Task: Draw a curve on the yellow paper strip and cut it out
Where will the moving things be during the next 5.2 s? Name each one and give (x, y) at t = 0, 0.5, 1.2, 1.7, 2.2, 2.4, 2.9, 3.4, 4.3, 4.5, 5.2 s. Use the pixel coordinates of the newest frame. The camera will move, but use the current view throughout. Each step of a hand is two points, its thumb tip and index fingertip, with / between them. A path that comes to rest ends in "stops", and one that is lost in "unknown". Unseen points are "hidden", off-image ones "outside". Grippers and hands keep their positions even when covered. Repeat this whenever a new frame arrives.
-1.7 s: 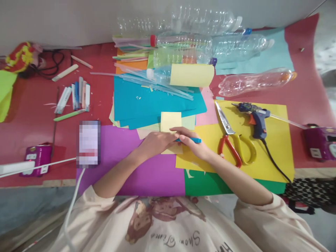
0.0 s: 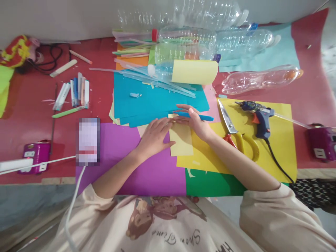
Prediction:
blue marker pen: (194, 116) (197, 128) (193, 133) (188, 136) (188, 136) (188, 134) (189, 134) (192, 131) (198, 128) (204, 126) (206, 124)
right hand: (188, 107)/(176, 107) (181, 126)/(183, 130) (178, 133)/(182, 134) (176, 136)/(177, 138) (175, 136)/(176, 137) (177, 133)/(178, 135) (177, 132)/(179, 134) (181, 130)/(183, 131) (186, 127)/(189, 129) (191, 124)/(195, 127) (194, 123)/(197, 126)

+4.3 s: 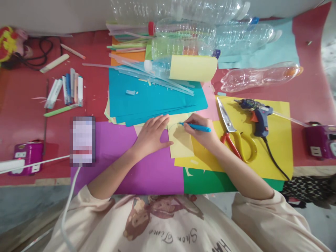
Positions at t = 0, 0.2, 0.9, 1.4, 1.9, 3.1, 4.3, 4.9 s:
blue marker pen: (196, 127) (202, 124) (205, 122) (208, 120) (207, 120) (196, 118) (115, 90) (103, 83)
translucent pen cap: (131, 92) (131, 92) (131, 92) (131, 92) (131, 92) (166, 120) hidden (95, 93)
right hand: (184, 126)/(187, 128) (189, 123)/(193, 125) (193, 122)/(195, 125) (196, 122)/(199, 125) (197, 123)/(201, 126) (197, 113)/(184, 117) (191, 115)/(187, 108) (187, 123)/(191, 122)

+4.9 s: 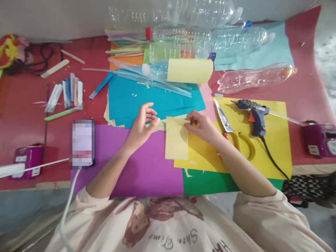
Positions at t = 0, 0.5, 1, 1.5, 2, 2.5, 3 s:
pale yellow paper strip: (177, 138) (177, 131) (168, 122) (162, 123) (164, 127) (165, 128) (166, 129)
red and yellow handled scissors: (230, 133) (230, 133) (230, 133) (241, 137) (209, 149) (195, 151) (193, 149)
left hand: (158, 118)/(155, 105) (177, 140)/(176, 135) (166, 130)/(170, 127) (163, 132)/(165, 124) (164, 131)/(163, 130) (163, 130)/(164, 131) (164, 131)/(166, 133)
right hand: (185, 124)/(189, 123) (189, 112)/(194, 115) unknown

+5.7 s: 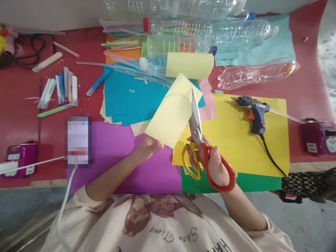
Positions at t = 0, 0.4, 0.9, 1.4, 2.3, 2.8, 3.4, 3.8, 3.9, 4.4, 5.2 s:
pale yellow paper strip: (172, 112) (166, 112) (167, 113) (164, 114) (150, 119) (152, 118) (150, 118) (149, 121) (150, 123) (150, 121) (147, 120)
red and yellow handled scissors: (199, 141) (195, 142) (197, 141) (194, 142) (186, 143) (189, 144) (188, 147) (188, 147) (189, 147) (191, 150) (188, 151)
left hand: (160, 141)/(172, 126) (158, 126)/(161, 125) (159, 128)/(160, 123) (143, 135)/(162, 128) (158, 125)/(160, 139) (158, 125)/(161, 138) (154, 125)/(156, 139) (160, 126)/(154, 142) (162, 128)/(155, 144) (161, 129)/(152, 144) (161, 127)/(152, 141)
right hand: (216, 144)/(187, 144) (211, 148)/(185, 148) (215, 149)/(186, 146) (205, 147)/(184, 147) (198, 148)/(181, 154) (198, 151)/(183, 154) (195, 154)/(180, 154) unknown

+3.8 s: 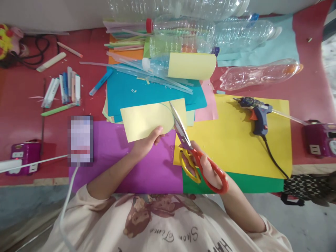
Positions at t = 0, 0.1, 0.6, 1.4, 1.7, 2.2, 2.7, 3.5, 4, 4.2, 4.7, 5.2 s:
pale yellow paper strip: (151, 120) (152, 122) (151, 121) (149, 119) (149, 120) (148, 117) (146, 114) (145, 112) (155, 112) (164, 120) (172, 129) (176, 131)
red and yellow handled scissors: (190, 147) (190, 147) (193, 150) (190, 151) (191, 151) (193, 151) (193, 151) (208, 143) (209, 120) (213, 123) stops
left hand: (162, 126)/(156, 142) (164, 128)/(156, 143) (163, 129)/(154, 143) (163, 127)/(154, 140) (164, 129)/(155, 138) (161, 128)/(155, 135) (157, 126)/(153, 128) (156, 123)/(154, 124) (164, 124)/(161, 130) (172, 131)/(168, 128) (178, 136)/(175, 132) (171, 126)/(173, 125)

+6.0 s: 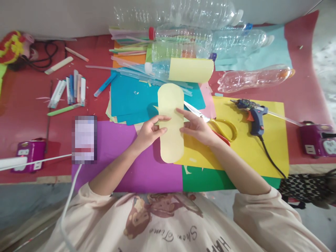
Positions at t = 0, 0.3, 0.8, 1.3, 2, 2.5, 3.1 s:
pale yellow paper strip: (171, 123) (170, 129) (164, 123) (165, 123) (164, 125) (167, 129) (167, 129)
red and yellow handled scissors: (210, 122) (210, 122) (206, 121) (214, 126) (217, 135) (212, 135) (210, 135)
left hand: (168, 129)/(170, 120) (168, 128)/(169, 120) (161, 126)/(164, 116) (162, 127)/(164, 117) (159, 133)/(163, 122) (161, 136)/(166, 124) (161, 135)/(167, 125)
right hand: (179, 129)/(172, 110) (188, 124)/(182, 114) (210, 133)/(208, 120) (213, 133)/(210, 123) (210, 145)/(211, 134) (205, 145)/(206, 135) (204, 146)/(205, 136)

